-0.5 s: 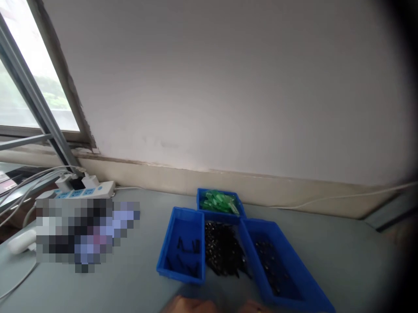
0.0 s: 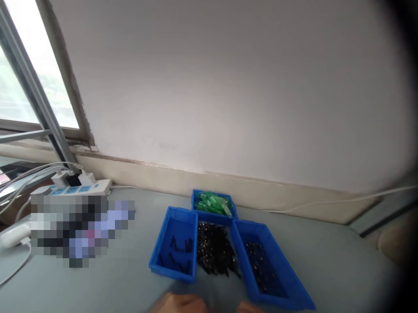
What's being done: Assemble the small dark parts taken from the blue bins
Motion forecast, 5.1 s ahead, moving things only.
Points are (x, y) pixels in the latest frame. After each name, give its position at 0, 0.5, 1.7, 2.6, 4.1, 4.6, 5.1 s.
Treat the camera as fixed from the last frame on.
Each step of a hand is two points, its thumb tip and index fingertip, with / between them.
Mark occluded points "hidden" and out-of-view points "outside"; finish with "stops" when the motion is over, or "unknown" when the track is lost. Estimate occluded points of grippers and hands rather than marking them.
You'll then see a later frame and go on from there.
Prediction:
small dark bolt: hidden outside outside outside (247, 288) hidden hidden

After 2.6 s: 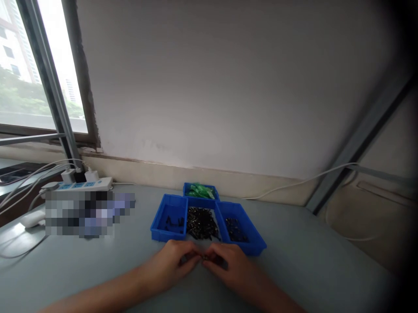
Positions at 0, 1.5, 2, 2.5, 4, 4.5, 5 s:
black smartphone: (78, 207) (78, 207) (78, 207) (86, 207) hidden (56, 278) (62, 277)
small dark bolt: (202, 256) (223, 236) hidden hidden hidden hidden hidden
left hand: (198, 261)/(203, 265) (184, 254)/(185, 256) unknown
right hand: (205, 263)/(206, 267) (228, 237)/(226, 237) (236, 225)/(231, 218) (235, 229)/(229, 221) (230, 229)/(226, 222) stops

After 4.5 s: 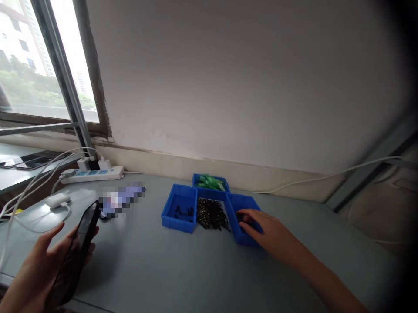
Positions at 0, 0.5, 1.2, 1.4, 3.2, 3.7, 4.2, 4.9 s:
black smartphone: (76, 254) (82, 254) (91, 255) (91, 254) (90, 256) hidden hidden (91, 255)

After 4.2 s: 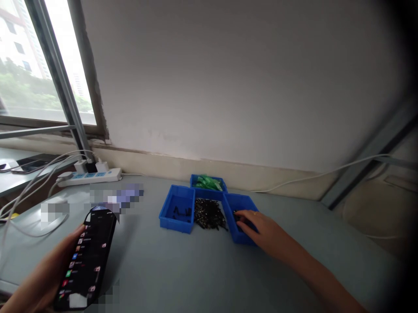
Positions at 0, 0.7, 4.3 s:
black smartphone: hidden (88, 257) (102, 194)
right hand: (240, 220)/(234, 217) (240, 220)/(234, 216) (219, 243)/(207, 237)

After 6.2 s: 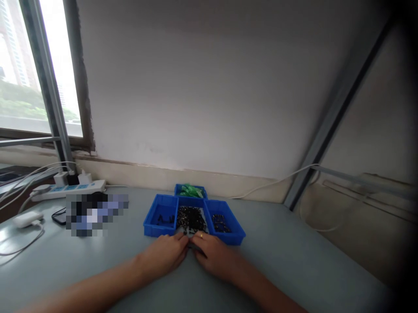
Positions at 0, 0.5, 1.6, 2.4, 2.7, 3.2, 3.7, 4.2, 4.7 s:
left hand: (184, 248)/(184, 248) (185, 253)/(186, 253) (189, 252)/(192, 252) (189, 248)/(191, 250) (191, 254)/(191, 256) (190, 250)/(191, 249) (190, 253)/(193, 252) (186, 253)/(188, 256) (184, 249)/(187, 250)

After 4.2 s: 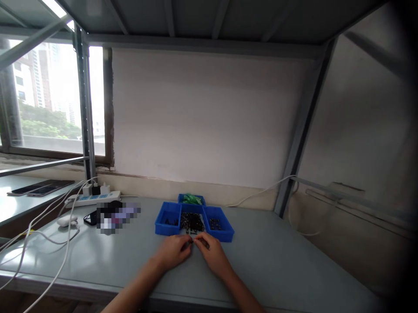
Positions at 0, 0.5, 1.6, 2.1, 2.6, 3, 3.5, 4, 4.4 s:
right hand: (196, 239)/(194, 243) (196, 243)/(194, 247) (198, 249)/(196, 252) unknown

